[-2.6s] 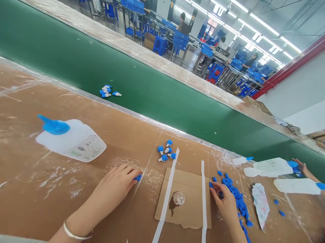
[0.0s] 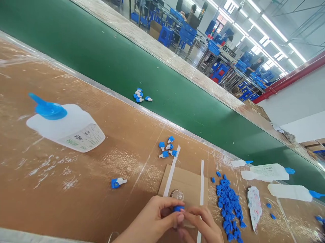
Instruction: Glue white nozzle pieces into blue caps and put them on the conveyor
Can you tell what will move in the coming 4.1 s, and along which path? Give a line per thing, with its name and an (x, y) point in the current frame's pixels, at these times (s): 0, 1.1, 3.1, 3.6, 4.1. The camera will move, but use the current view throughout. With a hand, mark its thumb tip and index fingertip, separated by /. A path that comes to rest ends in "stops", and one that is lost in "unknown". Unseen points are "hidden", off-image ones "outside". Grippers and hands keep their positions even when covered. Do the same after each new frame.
blue and white nozzle piece: (178, 210) (159, 159) (159, 159) hidden hidden
blue and white nozzle piece: (118, 183) (125, 186) (173, 212) hidden hidden
small blue cap: hidden (179, 196) (176, 208) hidden hidden
bunch of capped blue and white nozzles: (167, 148) (167, 148) (167, 148) (167, 148) (163, 121)
bunch of blue and white nozzle pieces: (141, 96) (141, 96) (141, 96) (141, 96) (191, 117)
left hand: (185, 213)/(185, 205) (121, 189)/(132, 173) (181, 213)/(184, 211) (165, 162)/(158, 142) (171, 125)/(173, 120)
right hand: (186, 221)/(182, 211) (178, 201)/(180, 201) unknown

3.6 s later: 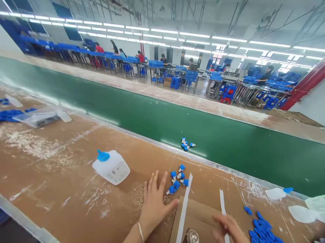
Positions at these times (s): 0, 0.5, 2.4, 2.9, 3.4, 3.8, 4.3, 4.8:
large white glue bottle with blue spout: (111, 167) (111, 167) (111, 167) (131, 177) (143, 215) (141, 216) (135, 234) (129, 242)
bunch of capped blue and white nozzles: (178, 180) (173, 151) (188, 144) stops
bunch of blue and white nozzle pieces: (186, 144) (191, 147) (155, 203) stops
left hand: (174, 192)/(167, 172) (178, 154)/(180, 149) unknown
right hand: (208, 216)/(206, 203) (186, 147)/(184, 144) unknown

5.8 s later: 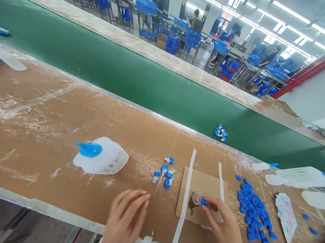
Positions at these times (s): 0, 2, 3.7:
blue and white nozzle piece: hidden (192, 203) (184, 158)
left hand: (134, 206)/(143, 199) (201, 204)/(199, 201) (170, 193)/(172, 193)
right hand: (204, 207)/(202, 204) (224, 237)/(219, 219) unknown

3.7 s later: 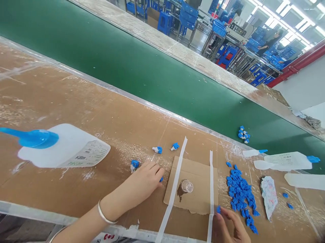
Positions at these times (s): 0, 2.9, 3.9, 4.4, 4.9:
blue and white nozzle piece: (160, 179) (173, 154) stops
blue and white nozzle piece: (158, 150) (160, 150) (161, 186) (161, 194) (185, 202)
small blue cap: hidden hidden (198, 195) (192, 188) (180, 178)
left hand: (159, 181)/(161, 181) (160, 151)/(161, 150) (163, 186)/(168, 183) (164, 191)/(172, 191) (186, 201)/(195, 194)

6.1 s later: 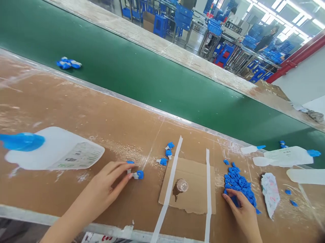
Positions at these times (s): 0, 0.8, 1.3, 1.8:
blue and white nozzle piece: (130, 165) (159, 195) (174, 194) (188, 201)
small blue cap: (226, 192) (188, 191) (191, 197) (189, 201)
left hand: (132, 173)/(136, 166) (160, 199)/(165, 196) (170, 195)/(177, 189) (187, 205)/(192, 199)
right hand: (224, 195)/(224, 192) (189, 194)/(189, 195) (189, 201)/(190, 198) (187, 209)/(187, 205)

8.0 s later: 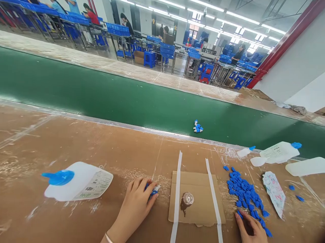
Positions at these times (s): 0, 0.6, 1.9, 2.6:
bunch of blue and white nozzle pieces: (152, 191) (148, 194) (144, 194) (144, 194)
small blue cap: (239, 214) (236, 218) (224, 214) (190, 198)
blue and white nozzle piece: hidden hidden (165, 206) (171, 214)
left hand: (152, 191)/(156, 186) (158, 194)/(167, 193) (165, 207)/(168, 206) (168, 210)/(178, 205)
right hand: (237, 216)/(236, 213) (237, 221)/(235, 218) (224, 217)/(222, 214) (190, 202)/(191, 201)

